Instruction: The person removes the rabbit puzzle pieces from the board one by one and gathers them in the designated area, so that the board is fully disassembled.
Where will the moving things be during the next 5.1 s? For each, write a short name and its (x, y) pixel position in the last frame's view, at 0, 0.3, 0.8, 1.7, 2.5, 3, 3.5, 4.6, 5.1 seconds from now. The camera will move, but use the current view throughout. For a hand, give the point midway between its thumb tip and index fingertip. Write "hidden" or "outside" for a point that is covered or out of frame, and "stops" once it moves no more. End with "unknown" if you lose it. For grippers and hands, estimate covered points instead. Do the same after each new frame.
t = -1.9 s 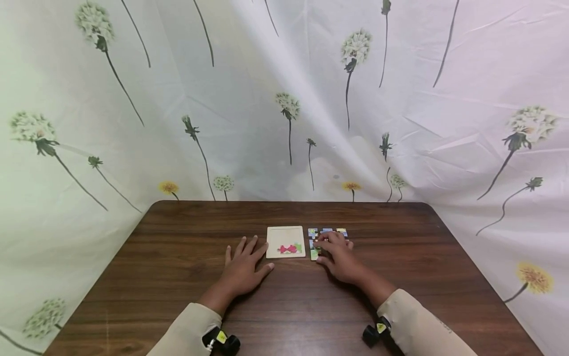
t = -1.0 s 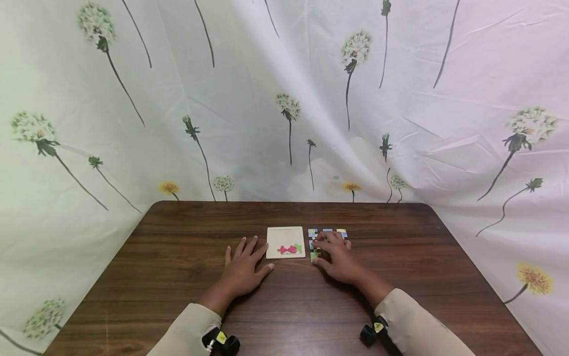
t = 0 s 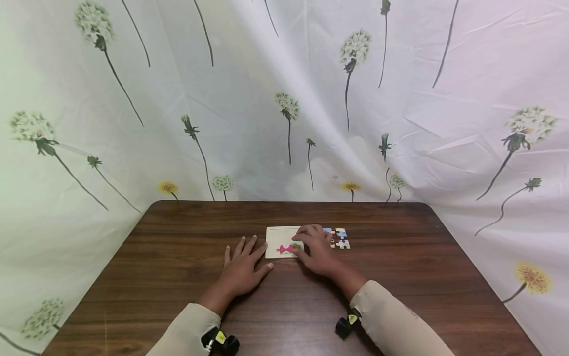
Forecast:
pink puzzle piece: (284, 249) (284, 249) (284, 249) (285, 249) (285, 249) (284, 249) (285, 248) (308, 246) (320, 248)
right hand: (281, 245) (277, 245) (275, 248) (275, 250) (275, 251) (275, 250) (274, 250) (297, 246) (309, 249)

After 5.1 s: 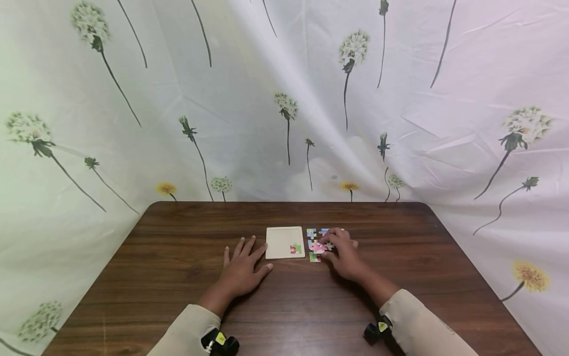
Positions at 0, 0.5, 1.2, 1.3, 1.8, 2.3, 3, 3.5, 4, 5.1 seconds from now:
pink puzzle piece: (319, 248) (330, 253) (331, 256) (331, 255) (330, 257) (330, 257) (328, 257) hidden hidden hidden
right hand: (308, 249) (319, 253) (320, 256) (321, 256) (320, 257) (321, 256) (315, 250) (303, 246) (289, 246) (283, 251)

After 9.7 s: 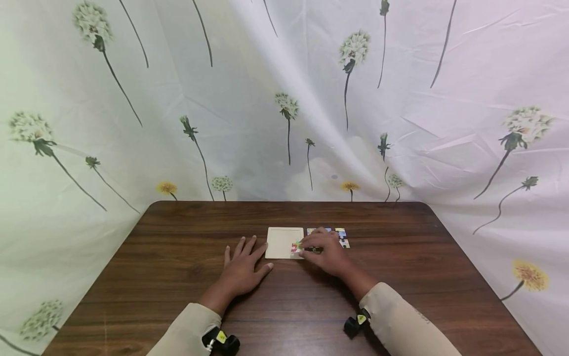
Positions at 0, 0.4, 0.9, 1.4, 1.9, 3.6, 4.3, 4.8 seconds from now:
green and pink corner puzzle piece: (297, 247) (306, 247) (323, 245) (337, 249) (345, 252) (347, 256) stops
right hand: (287, 251) (296, 251) (314, 249) (327, 250) (336, 253) (339, 260) stops

